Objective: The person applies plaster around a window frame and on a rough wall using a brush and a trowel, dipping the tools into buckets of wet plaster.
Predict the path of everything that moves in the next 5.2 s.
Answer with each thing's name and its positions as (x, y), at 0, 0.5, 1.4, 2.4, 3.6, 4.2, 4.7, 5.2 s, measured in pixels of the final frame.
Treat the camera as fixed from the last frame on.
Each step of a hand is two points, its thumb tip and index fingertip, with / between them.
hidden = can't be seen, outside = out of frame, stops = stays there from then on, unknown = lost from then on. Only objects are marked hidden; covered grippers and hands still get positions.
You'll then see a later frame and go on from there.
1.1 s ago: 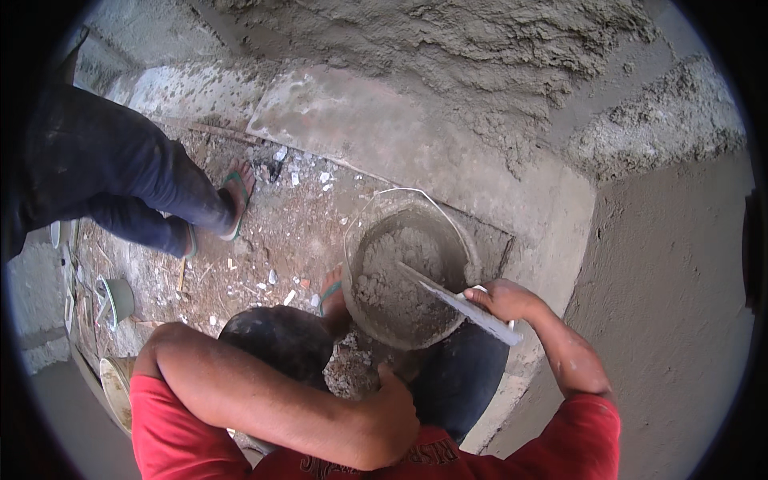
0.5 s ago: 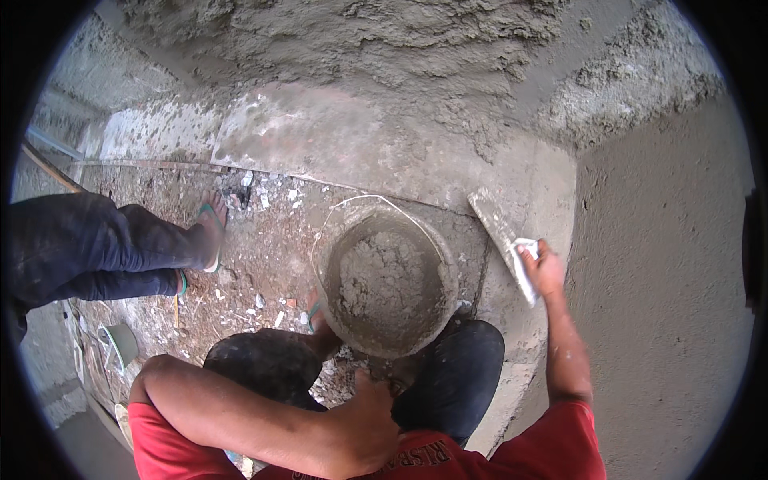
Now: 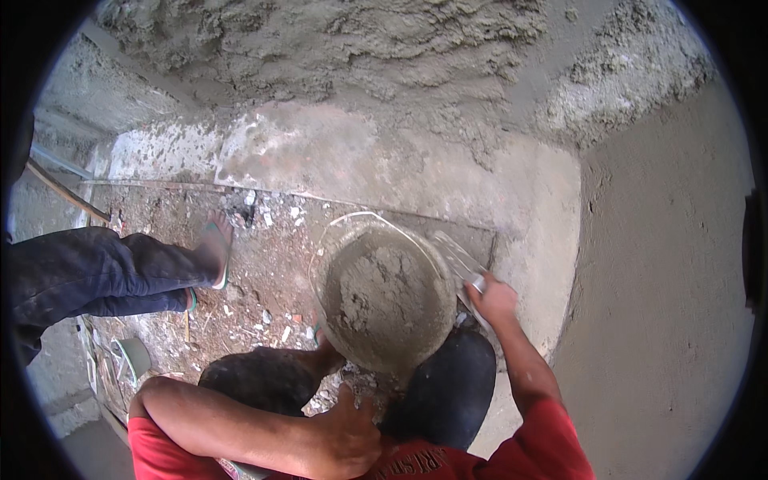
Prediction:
metal plastering trowel with white handle: (466, 274) (488, 199) (520, 202) (469, 152) (477, 145) (445, 172) (398, 156) (430, 287)
left hand: (355, 459)/(362, 439) (360, 455)/(356, 435) (360, 460)/(364, 438) (346, 443)/(351, 426) (344, 341)/(354, 338) (391, 140)/(387, 131) (390, 116)/(373, 104) (317, 285)/(315, 270)
right hand: (470, 287)/(485, 276) (491, 190)/(507, 191) (508, 227)/(530, 219) (478, 178)/(484, 172) (464, 162)/(478, 158) (435, 174)/(442, 185) (394, 156)/(397, 171) (429, 335)/(442, 310)

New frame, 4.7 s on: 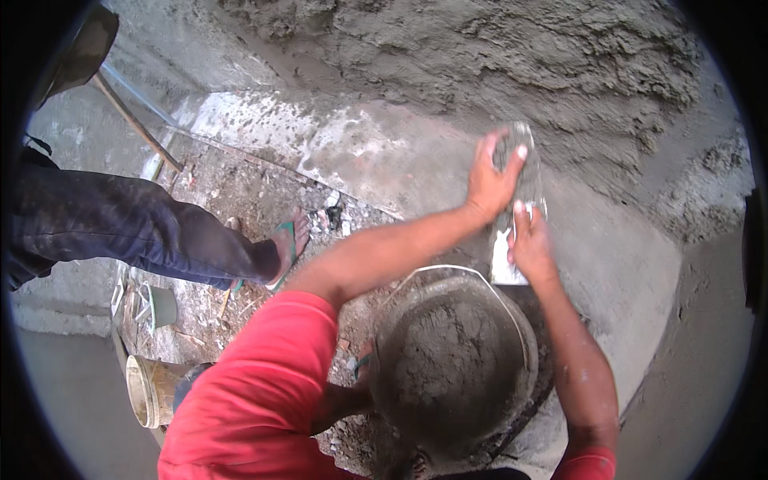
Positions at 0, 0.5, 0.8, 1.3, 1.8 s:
metal plastering trowel with white handle: (518, 204) (511, 372) (564, 247) (546, 300) (491, 438)
left hand: (522, 154)/(504, 133) (385, 332)/(388, 312) (401, 280)/(410, 288) (411, 281)/(411, 287) (423, 280)/(415, 303)
right hand: (516, 203)/(512, 221) (488, 424)/(514, 400) (557, 268)/(568, 262) (545, 320)/(555, 311) (490, 467)/(509, 448)

